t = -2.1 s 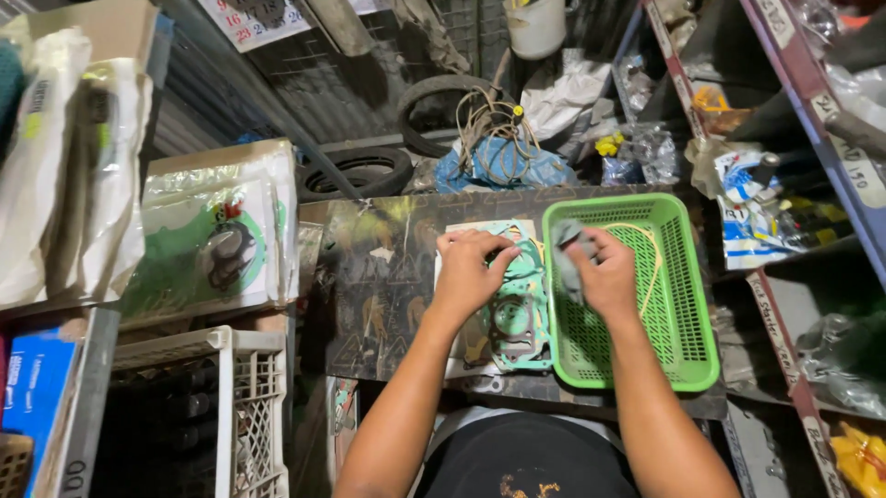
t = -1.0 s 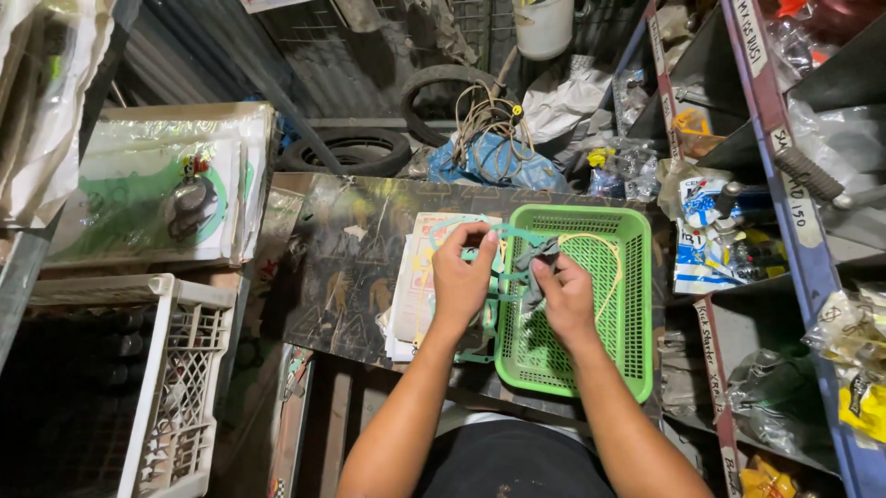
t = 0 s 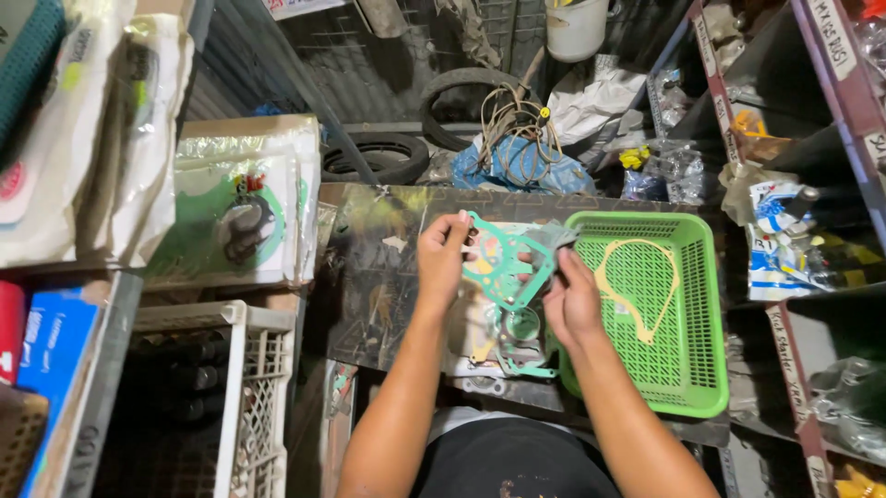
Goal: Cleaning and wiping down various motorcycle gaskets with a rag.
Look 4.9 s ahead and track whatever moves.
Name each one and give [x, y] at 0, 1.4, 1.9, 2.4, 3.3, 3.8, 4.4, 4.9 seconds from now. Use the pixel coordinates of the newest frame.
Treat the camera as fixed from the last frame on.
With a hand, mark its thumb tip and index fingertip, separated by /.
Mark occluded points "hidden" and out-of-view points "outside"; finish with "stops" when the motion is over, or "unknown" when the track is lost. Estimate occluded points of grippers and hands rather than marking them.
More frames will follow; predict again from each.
grey rag: [551, 239] [498, 252] [501, 260] [510, 252] [511, 255] [601, 291] [639, 294] [645, 294]
teal cylinder base gasket: [505, 263] [502, 238] [499, 232] [497, 221] [511, 213] [555, 228] [611, 276] [635, 276]
left hand: [464, 215]/[472, 223] [462, 215]/[504, 206] [457, 201]/[503, 194] [450, 192]/[498, 174] [462, 183]/[513, 174] [511, 189]/[563, 185] [586, 238]/[618, 252] [617, 245]/[628, 244]
right hand: [564, 249]/[551, 249] [486, 254]/[490, 248] [484, 262]/[489, 255] [500, 253]/[503, 249] [500, 254]/[501, 247] [597, 280]/[605, 250] [635, 283]/[643, 268] [649, 283]/[656, 258]

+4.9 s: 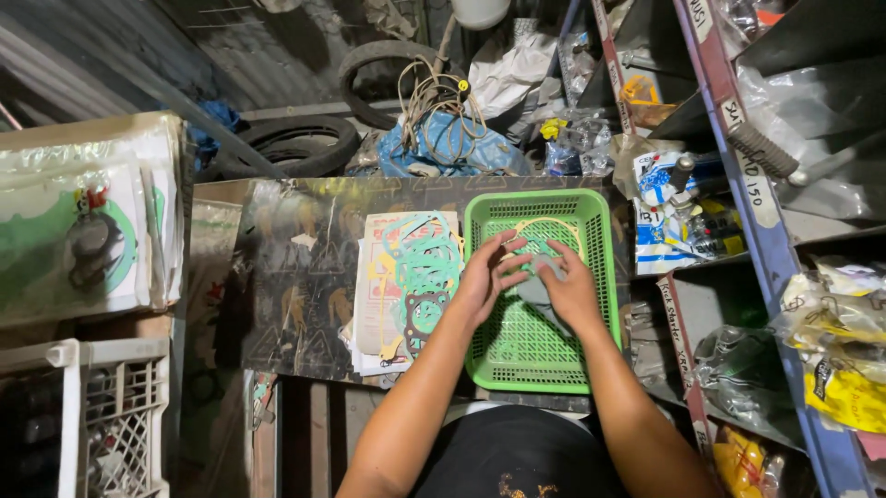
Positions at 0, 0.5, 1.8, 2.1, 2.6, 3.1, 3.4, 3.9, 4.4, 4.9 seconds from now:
grey rag: [537, 281] [489, 306] [403, 285] [377, 260] [365, 274] [377, 261] [423, 274] [362, 257] [388, 238] [386, 258]
green and blue cylinder base gasket: [432, 260] [428, 274] [368, 250] [350, 236] [354, 224] [352, 233] [360, 244] [354, 242] [359, 242] [329, 216]
left hand: [499, 236]/[515, 232] [413, 275]/[407, 269] [357, 235]/[361, 266] [339, 223]/[365, 223] [338, 209]/[360, 199] [364, 212]/[388, 218] [351, 206]/[364, 226] [376, 214]/[390, 209] [328, 207]/[390, 200] [283, 183]/[341, 163]
right hand: [539, 270]/[546, 243] [483, 282]/[487, 287] [413, 252]/[411, 238] [377, 259]/[395, 223] [383, 282]/[350, 261] [395, 254]/[408, 217] [431, 255]/[443, 223] [349, 278]/[358, 237] [386, 253]/[380, 227] [378, 274]/[366, 256]

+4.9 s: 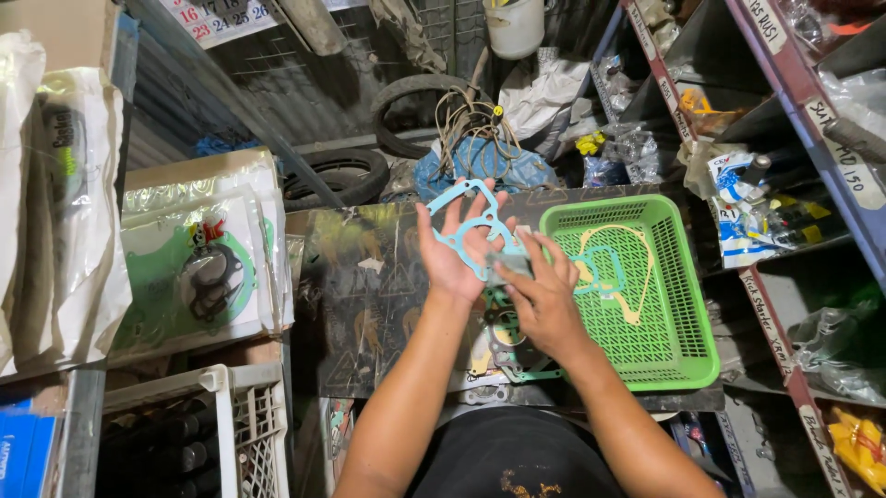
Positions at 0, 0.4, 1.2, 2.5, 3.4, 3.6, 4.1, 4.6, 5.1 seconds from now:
grey rag: [511, 268] [524, 250] [508, 263] [528, 282] [475, 280] [458, 287] [528, 270] [582, 341] [650, 322]
green and blue cylinder base gasket: [471, 230] [492, 241] [501, 245] [490, 260] [442, 264] [452, 262] [517, 284] [557, 291] [621, 281]
left hand: [412, 202]/[463, 180] [424, 214]/[494, 198] [473, 219]/[522, 202] [431, 226]/[469, 228] [412, 229]/[464, 208] [425, 229]/[473, 211] [487, 247]/[531, 237] [525, 249]/[538, 232] [593, 271]/[566, 265]
right hand: [504, 284]/[490, 268] [524, 255]/[515, 235] [498, 264]/[501, 252] [518, 250]/[515, 247] [469, 265]/[474, 255] [447, 277]/[449, 269] [521, 257]/[524, 246] [555, 321]/[551, 299] [640, 290]/[636, 288]

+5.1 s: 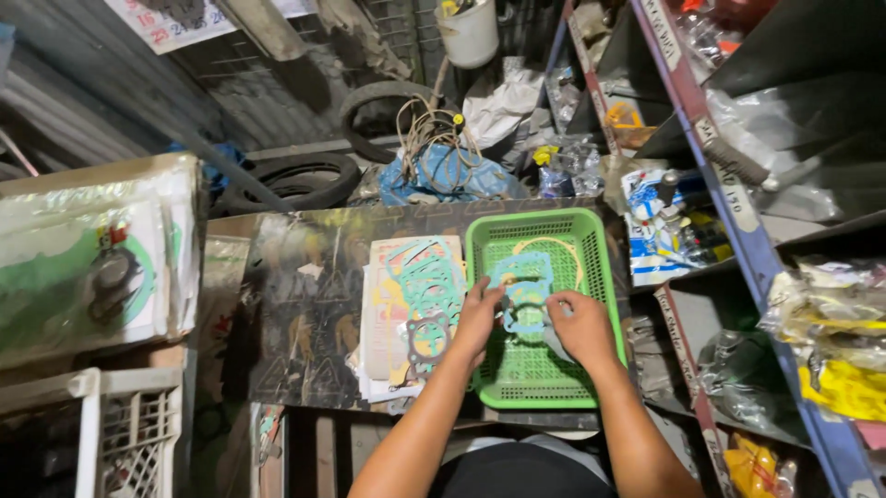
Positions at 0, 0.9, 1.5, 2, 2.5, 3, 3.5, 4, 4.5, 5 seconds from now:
grey rag: [559, 336] [465, 343] [452, 342] [449, 333] [436, 314] [414, 328] [417, 335] [386, 331] [388, 327] [400, 314]
green and blue cylinder base gasket: [525, 295] [522, 276] stops
green cylinder base gasket: [433, 288] [433, 288] [435, 289] [426, 288] [399, 281] [407, 272] [403, 276] [382, 278] [398, 273] [398, 265]
left hand: [501, 285]/[484, 278] [405, 321]/[394, 311] [403, 311]/[395, 294] [404, 303]/[403, 286] [384, 285]/[383, 257] [397, 287]/[409, 260] [373, 285]/[392, 252] [342, 274]/[349, 272] [345, 284]/[342, 286] [347, 277]/[344, 272]
right hand: [550, 304]/[549, 302] [445, 323]/[457, 299] [448, 314]/[464, 290] [447, 309]/[453, 287] [447, 287]/[446, 270] [405, 295]/[406, 281] [408, 286]/[402, 284] [385, 306]/[385, 294] [387, 302]/[392, 301] [425, 277]/[399, 275]

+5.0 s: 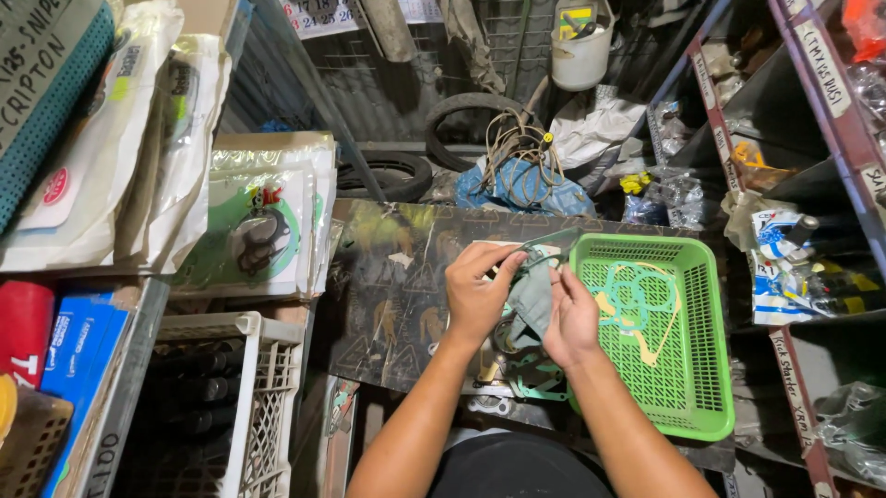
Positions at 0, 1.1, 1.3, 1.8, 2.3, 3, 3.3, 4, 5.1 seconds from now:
grey rag: [532, 300] [520, 332] [522, 324] [541, 288] [533, 294] [533, 284] [530, 295] [543, 287] [581, 296]
green cylinder base gasket: [537, 253] [553, 266] [540, 266] [536, 263] [550, 271] [538, 264] [530, 267] [530, 271] [552, 277]
left hand: [524, 252]/[524, 246] [557, 256]/[558, 252] [546, 247]/[548, 236] [527, 264]/[529, 262] [534, 266]/[527, 266] [519, 269]/[521, 269] [520, 266]/[520, 269] [527, 262]/[524, 259] [559, 259]/[564, 262]
right hand: [565, 269]/[536, 263] [508, 312]/[503, 314] [522, 303]/[513, 303] [544, 268]/[541, 273] [520, 296]/[521, 299] [537, 274]/[536, 277] [525, 284]/[525, 281] [543, 279]/[540, 279] [581, 280]/[579, 270]

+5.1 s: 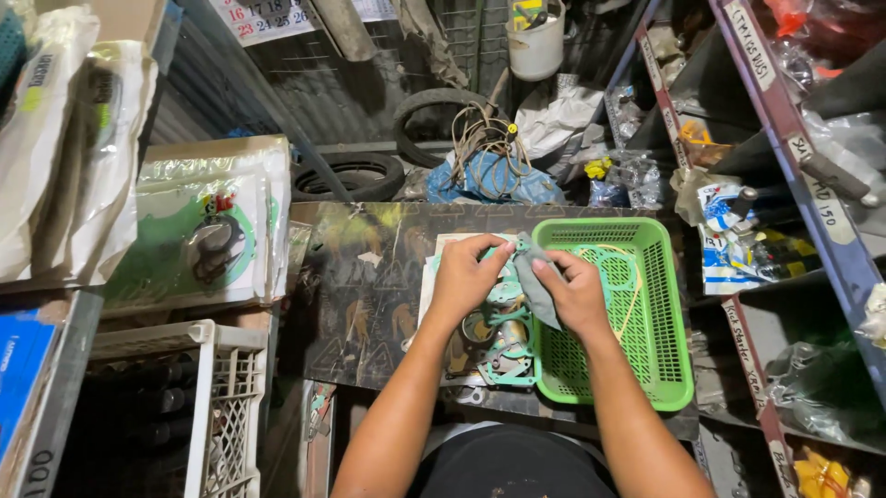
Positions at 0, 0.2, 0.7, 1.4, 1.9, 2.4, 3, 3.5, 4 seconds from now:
grey rag: [536, 284] [548, 296] [606, 303] [629, 295] [630, 299] [643, 288] [515, 298] [499, 294] [500, 292]
green cylinder base gasket: [509, 267] [517, 263] [552, 255] [595, 282] [592, 258] [584, 281] stops
left hand: [507, 249]/[513, 251] [510, 239]/[516, 243] [530, 209]/[539, 215] [619, 256]/[608, 260] [577, 223]/[572, 229] [545, 263]/[545, 248] [453, 291]/[446, 276] [436, 275]/[428, 258] [434, 272]/[433, 264]
right hand: [534, 268]/[533, 258] [541, 282]/[537, 275] [606, 279]/[602, 276] [618, 271]/[615, 269] [619, 280]/[616, 279] [657, 266]/[658, 264] [516, 281]/[519, 272] [502, 276]/[503, 268] [502, 275]/[503, 267]

